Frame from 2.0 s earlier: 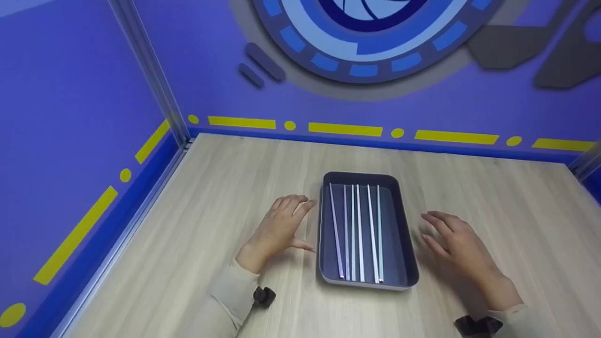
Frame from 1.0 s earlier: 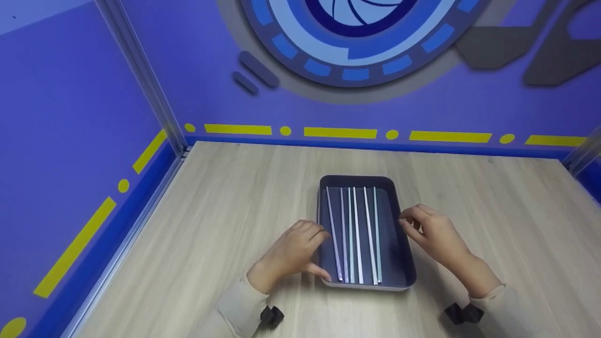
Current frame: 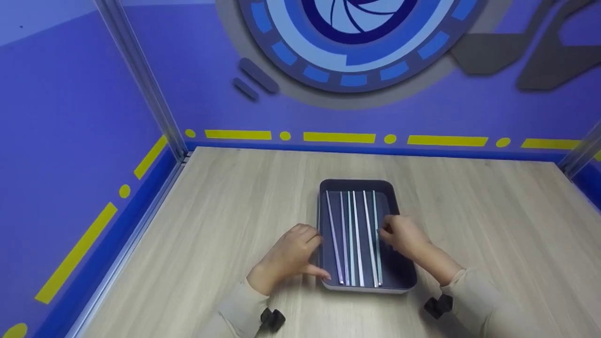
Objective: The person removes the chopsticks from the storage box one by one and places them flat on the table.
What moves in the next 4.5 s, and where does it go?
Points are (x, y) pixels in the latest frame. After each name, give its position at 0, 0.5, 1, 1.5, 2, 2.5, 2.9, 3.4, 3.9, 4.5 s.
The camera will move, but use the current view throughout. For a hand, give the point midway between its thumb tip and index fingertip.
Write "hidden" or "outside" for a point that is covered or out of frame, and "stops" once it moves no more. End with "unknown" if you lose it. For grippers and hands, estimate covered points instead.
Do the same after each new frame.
pale green chopstick: (377, 238) (377, 238) (379, 238) (381, 238) (383, 236) (396, 228) (411, 224) (418, 230) (416, 235) (413, 241)
right hand: (385, 235) (383, 243) (383, 243) (383, 246) (385, 244) (400, 234) (416, 232) (423, 237) (421, 243) (418, 249)

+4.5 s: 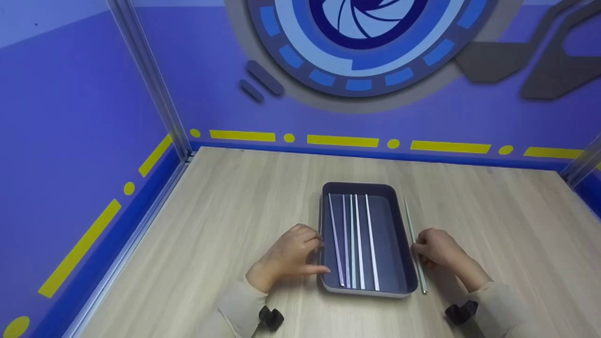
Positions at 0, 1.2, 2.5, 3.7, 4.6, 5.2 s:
right hand: (419, 254) (426, 246) (402, 235) (378, 247) (376, 253) (377, 252)

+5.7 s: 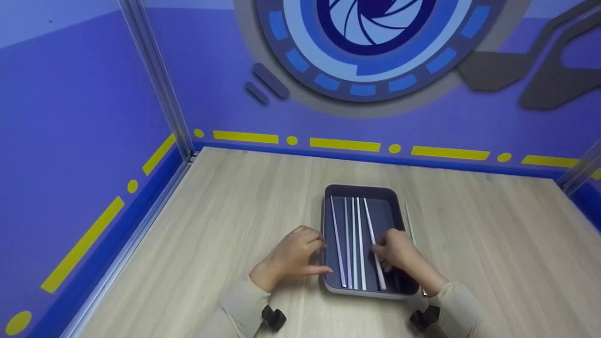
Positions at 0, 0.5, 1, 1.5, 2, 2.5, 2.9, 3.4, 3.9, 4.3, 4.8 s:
pale pink chopstick: (375, 243) (379, 240) (384, 238) (391, 236) (397, 235) (401, 235) (406, 236) (414, 237) (421, 240) (426, 244) (426, 247)
right hand: (378, 254) (384, 250) (389, 249) (395, 246) (400, 245) (406, 245) (410, 246) (418, 247) (426, 252) (430, 255) (431, 258)

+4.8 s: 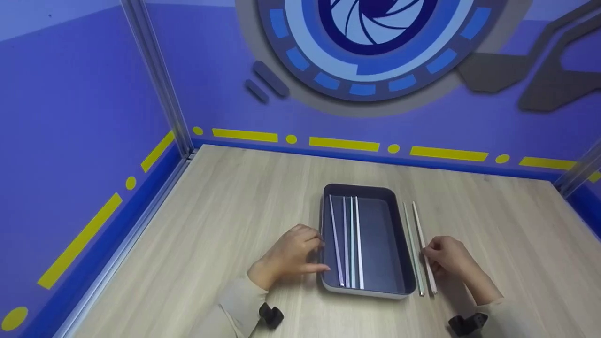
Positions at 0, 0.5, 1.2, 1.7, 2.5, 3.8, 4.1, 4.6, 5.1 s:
right hand: (428, 258) (428, 259) (427, 260) (426, 260) (426, 257) (421, 241) (417, 240) (409, 239) (401, 241)

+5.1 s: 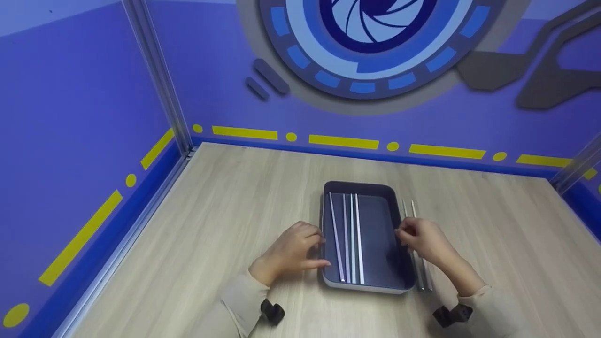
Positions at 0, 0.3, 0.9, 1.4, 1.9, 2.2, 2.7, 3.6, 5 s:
pale pink chopstick: (359, 238) (359, 238) (359, 238) (359, 238) (359, 238) (359, 238) (359, 239) (362, 239) (371, 236)
right hand: (400, 237) (394, 238) (380, 245) (372, 247) (366, 252) (364, 253) (365, 254) (365, 255) (377, 251)

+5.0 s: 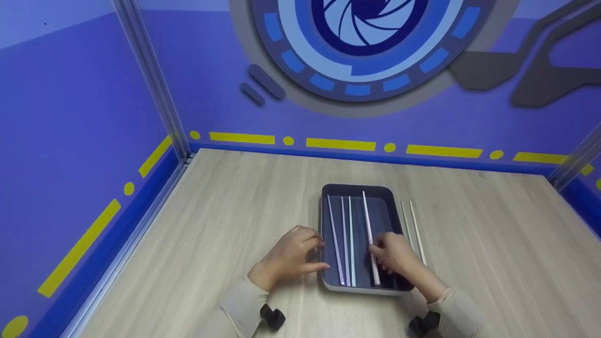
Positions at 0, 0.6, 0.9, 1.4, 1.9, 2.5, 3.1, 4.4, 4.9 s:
pale pink chopstick: (370, 238) (378, 237) (382, 236) (388, 235) (393, 234) (400, 235) (406, 236) (423, 242) (427, 244)
right hand: (376, 253) (383, 251) (387, 250) (394, 249) (399, 249) (406, 249) (411, 251) (429, 256) (434, 259)

